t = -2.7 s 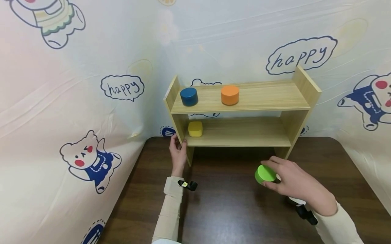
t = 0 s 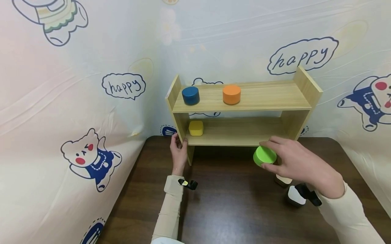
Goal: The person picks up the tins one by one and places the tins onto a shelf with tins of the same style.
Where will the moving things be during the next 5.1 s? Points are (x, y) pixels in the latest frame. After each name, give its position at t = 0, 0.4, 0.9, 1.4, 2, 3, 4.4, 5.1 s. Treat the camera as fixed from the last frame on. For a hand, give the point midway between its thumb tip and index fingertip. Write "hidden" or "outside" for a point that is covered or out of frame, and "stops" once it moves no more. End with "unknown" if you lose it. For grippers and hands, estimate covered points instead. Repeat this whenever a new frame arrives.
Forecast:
green round tin: (265, 156) (265, 151) (266, 146) (271, 135) (275, 123) (275, 100) (281, 94) (280, 92)
right hand: (256, 157) (257, 152) (258, 146) (262, 136) (266, 122) (267, 98) (275, 92) (273, 89)

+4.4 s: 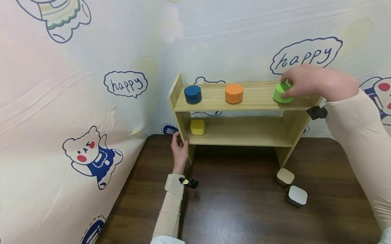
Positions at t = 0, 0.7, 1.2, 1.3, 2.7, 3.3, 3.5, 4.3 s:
right hand: (278, 92) (276, 89) (280, 86) (282, 87) (283, 126) (283, 137) (284, 140) (283, 154)

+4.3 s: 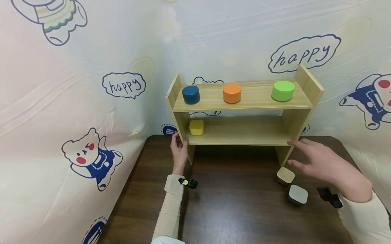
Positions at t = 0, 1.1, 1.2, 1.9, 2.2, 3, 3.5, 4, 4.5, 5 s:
right hand: (283, 153) (282, 171) (282, 172) (285, 180) (286, 182) (286, 189) (289, 194) stops

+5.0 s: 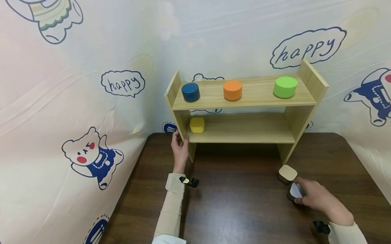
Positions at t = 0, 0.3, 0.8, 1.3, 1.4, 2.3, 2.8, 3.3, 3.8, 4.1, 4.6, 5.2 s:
silver-grey square tin: (297, 193) (297, 193) (297, 193) (297, 191) (297, 191) (296, 190) (294, 186) (290, 182) (288, 180) (287, 179) (285, 176) (282, 173)
right hand: (289, 191) (289, 191) (289, 191) (290, 190) (290, 190) (289, 188) (286, 186) (281, 182) (278, 181) (277, 179) (275, 176) (271, 173)

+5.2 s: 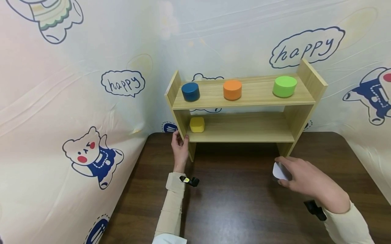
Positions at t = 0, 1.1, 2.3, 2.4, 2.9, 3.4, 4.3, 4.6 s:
silver-grey square tin: (282, 171) (275, 166) (266, 156) (265, 156) (258, 149) (252, 143) (244, 134) (242, 131)
right hand: (271, 172) (265, 166) (256, 157) (255, 156) (250, 150) (245, 144) (237, 134) (235, 133)

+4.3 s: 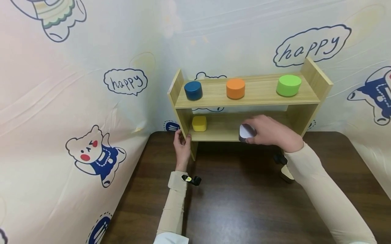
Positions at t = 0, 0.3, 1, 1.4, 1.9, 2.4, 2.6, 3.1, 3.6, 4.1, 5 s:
silver-grey square tin: (247, 133) (245, 131) (239, 126) (237, 125) stops
right hand: (239, 133) (238, 133) (232, 128) (231, 127) (230, 127) (229, 128) (228, 128) (227, 125) (233, 121) (241, 124) (262, 144)

